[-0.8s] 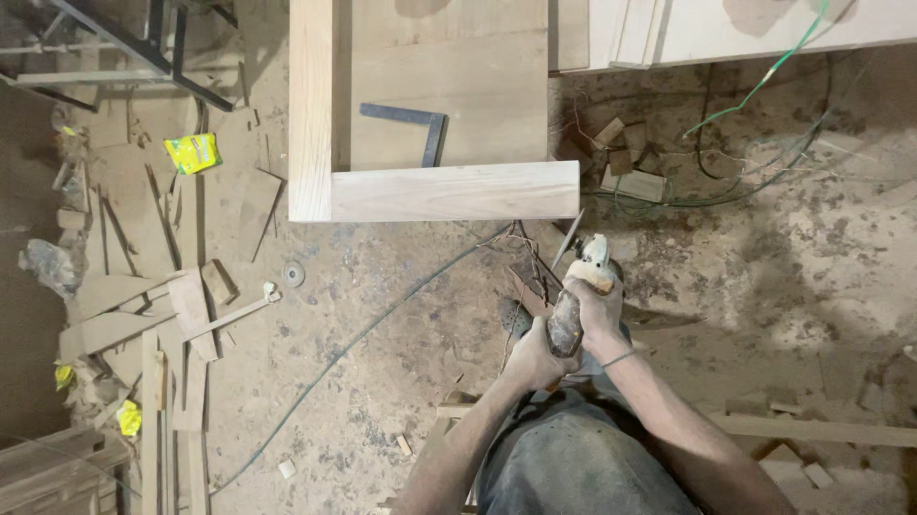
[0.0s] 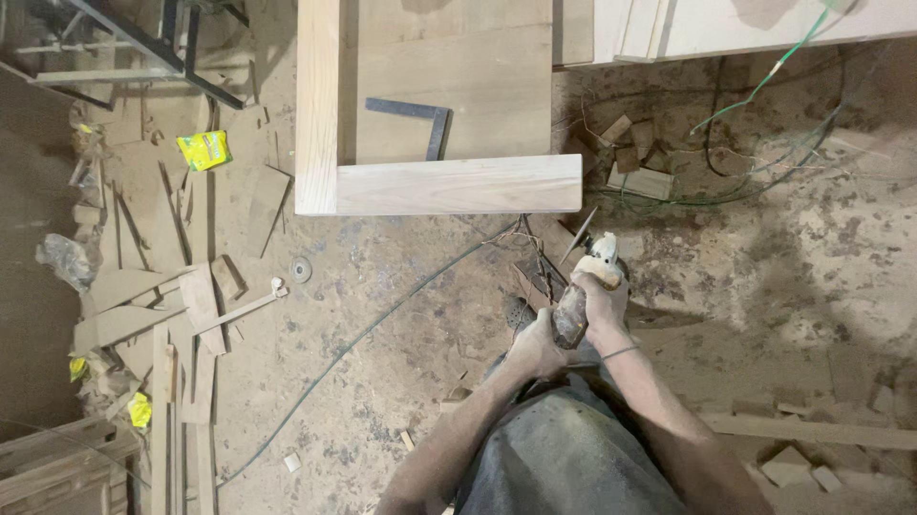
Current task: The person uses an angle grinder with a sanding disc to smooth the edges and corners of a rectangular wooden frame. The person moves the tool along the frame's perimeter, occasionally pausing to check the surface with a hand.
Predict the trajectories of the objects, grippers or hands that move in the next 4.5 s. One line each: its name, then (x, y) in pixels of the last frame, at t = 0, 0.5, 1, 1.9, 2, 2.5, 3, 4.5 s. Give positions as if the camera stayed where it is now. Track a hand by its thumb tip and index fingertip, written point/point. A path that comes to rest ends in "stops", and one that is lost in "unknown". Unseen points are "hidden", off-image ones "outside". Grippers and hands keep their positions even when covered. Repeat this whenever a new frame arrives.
angle grinder with sanding disc: (585, 288) (575, 284) (569, 290) (688, 219) (691, 208) (645, 202) (644, 180) (561, 166)
left hand: (581, 355)/(551, 317) (571, 353)/(540, 321) (567, 363)/(535, 321) (701, 308)/(652, 268) (714, 287)/(667, 250) (641, 364)/(606, 362) (634, 377)/(603, 377) (580, 250)/(588, 230)
right hand: (576, 274)/(590, 264) (565, 273)/(579, 262) (559, 281)/(586, 268) (687, 221)/(667, 213) (688, 214)/(671, 199) (657, 232)/(647, 195) (651, 211)/(641, 187) (564, 158)/(540, 156)

